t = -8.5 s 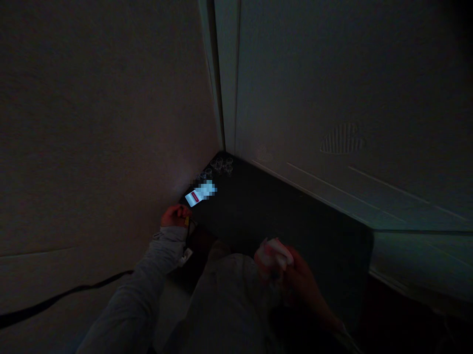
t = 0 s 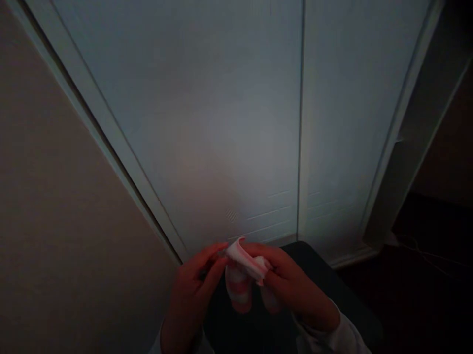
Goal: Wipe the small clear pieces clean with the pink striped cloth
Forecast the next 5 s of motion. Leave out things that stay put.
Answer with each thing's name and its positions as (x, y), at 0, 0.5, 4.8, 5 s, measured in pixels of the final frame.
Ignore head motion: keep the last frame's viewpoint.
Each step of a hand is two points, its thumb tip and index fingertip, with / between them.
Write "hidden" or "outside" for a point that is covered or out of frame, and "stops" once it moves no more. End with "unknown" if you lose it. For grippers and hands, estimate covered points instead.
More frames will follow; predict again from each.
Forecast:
pink and white striped cloth: (248, 275) (255, 307) (232, 316) (241, 313)
small clear plastic goblet: (231, 256) (230, 287) (221, 300) (223, 290)
left hand: (224, 257)/(230, 247) (222, 295)/(221, 277) unknown
right hand: (253, 271)/(232, 263) (250, 293)/(248, 288) (229, 308)/(225, 300) (236, 304)/(225, 288)

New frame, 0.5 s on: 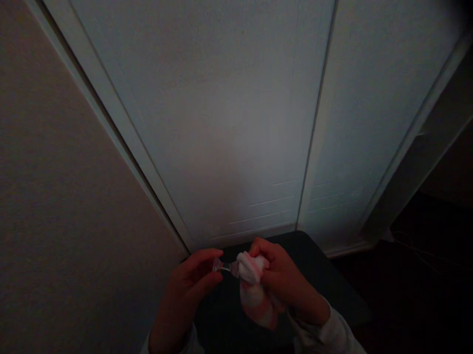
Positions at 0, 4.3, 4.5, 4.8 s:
pink and white striped cloth: (255, 287) (232, 294) (241, 292) (252, 298)
small clear plastic goblet: (231, 267) (221, 278) (224, 269) (228, 282)
right hand: (251, 274)/(249, 269) (229, 286)/(225, 279) (237, 283)/(226, 268) (240, 288)/(237, 284)

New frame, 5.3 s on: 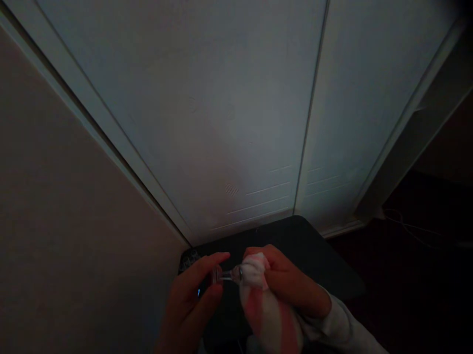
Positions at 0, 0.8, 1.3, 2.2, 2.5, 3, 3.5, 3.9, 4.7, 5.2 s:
pink and white striped cloth: (265, 300) (244, 292) (259, 309) (258, 310) (258, 310) (249, 301) (256, 298) (260, 299) (258, 314) (246, 294)
small clear plastic goblet: (234, 274) (232, 275) (237, 280) (238, 284) (243, 281) (239, 272) (233, 273) (234, 274) (240, 280) (235, 269)
left hand: (219, 280)/(224, 258) (223, 270)/(229, 257) (224, 281)/(228, 255) (222, 298)/(236, 282) (228, 306)/(245, 296) (224, 281)/(225, 259) (222, 266)/(228, 263) (221, 276)/(229, 260) (228, 298)/(242, 270) (219, 266)/(222, 253)
right hand: (247, 277)/(256, 282) (246, 280)/(225, 278) (246, 284)/(227, 287) (246, 282)/(256, 291) (251, 285)/(245, 282) (246, 279)/(228, 272) (245, 275)/(227, 277) (245, 279)/(242, 286) (242, 294)/(240, 285) (241, 275)/(227, 265)

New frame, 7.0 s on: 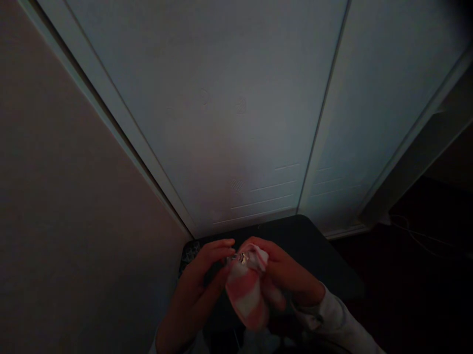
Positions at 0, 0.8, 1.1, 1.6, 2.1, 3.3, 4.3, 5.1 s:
pink and white striped cloth: (249, 286) (258, 291) (267, 296) (268, 291) (250, 276) (280, 297) (251, 266) (272, 292)
small clear plastic goblet: (241, 258) (241, 261) (245, 263) (246, 257) (240, 258) (245, 266) (241, 258) (248, 267)
left hand: (225, 269)/(235, 254) (229, 259)/(232, 246) (228, 265)/(236, 246) (226, 265)/(232, 248) (229, 253)/(229, 245) (235, 279)/(236, 263) (233, 255)/(233, 250) (234, 285)/(238, 274)
right hand: (246, 264)/(241, 263) (250, 273)/(230, 260) (248, 277)/(239, 273) (246, 263)/(255, 266) (254, 264)/(238, 255) (249, 269)/(261, 270) (254, 261)/(240, 257) (252, 274)/(254, 272)

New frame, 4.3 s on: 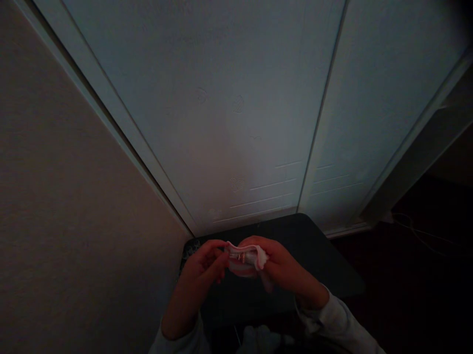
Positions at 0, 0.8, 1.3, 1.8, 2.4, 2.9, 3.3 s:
pink and white striped cloth: (248, 264) (269, 290) (253, 271) (249, 267) (248, 262) (256, 266) (259, 268)
small clear plastic goblet: (238, 256) (245, 265) (235, 251) (232, 251) (239, 257) (246, 254) (248, 251)
left hand: (230, 253)/(231, 248) (230, 283)/(235, 272) (225, 265)/(226, 260) (227, 261)/(227, 255) (237, 268)/(238, 263) (248, 271)/(248, 265) (249, 268)/(250, 260)
right hand: (251, 259)/(237, 256) (249, 272)/(251, 270) (261, 242)/(259, 255) (249, 273)/(238, 231) (244, 252)/(241, 240) (254, 243)/(253, 251) (263, 231)/(255, 247)

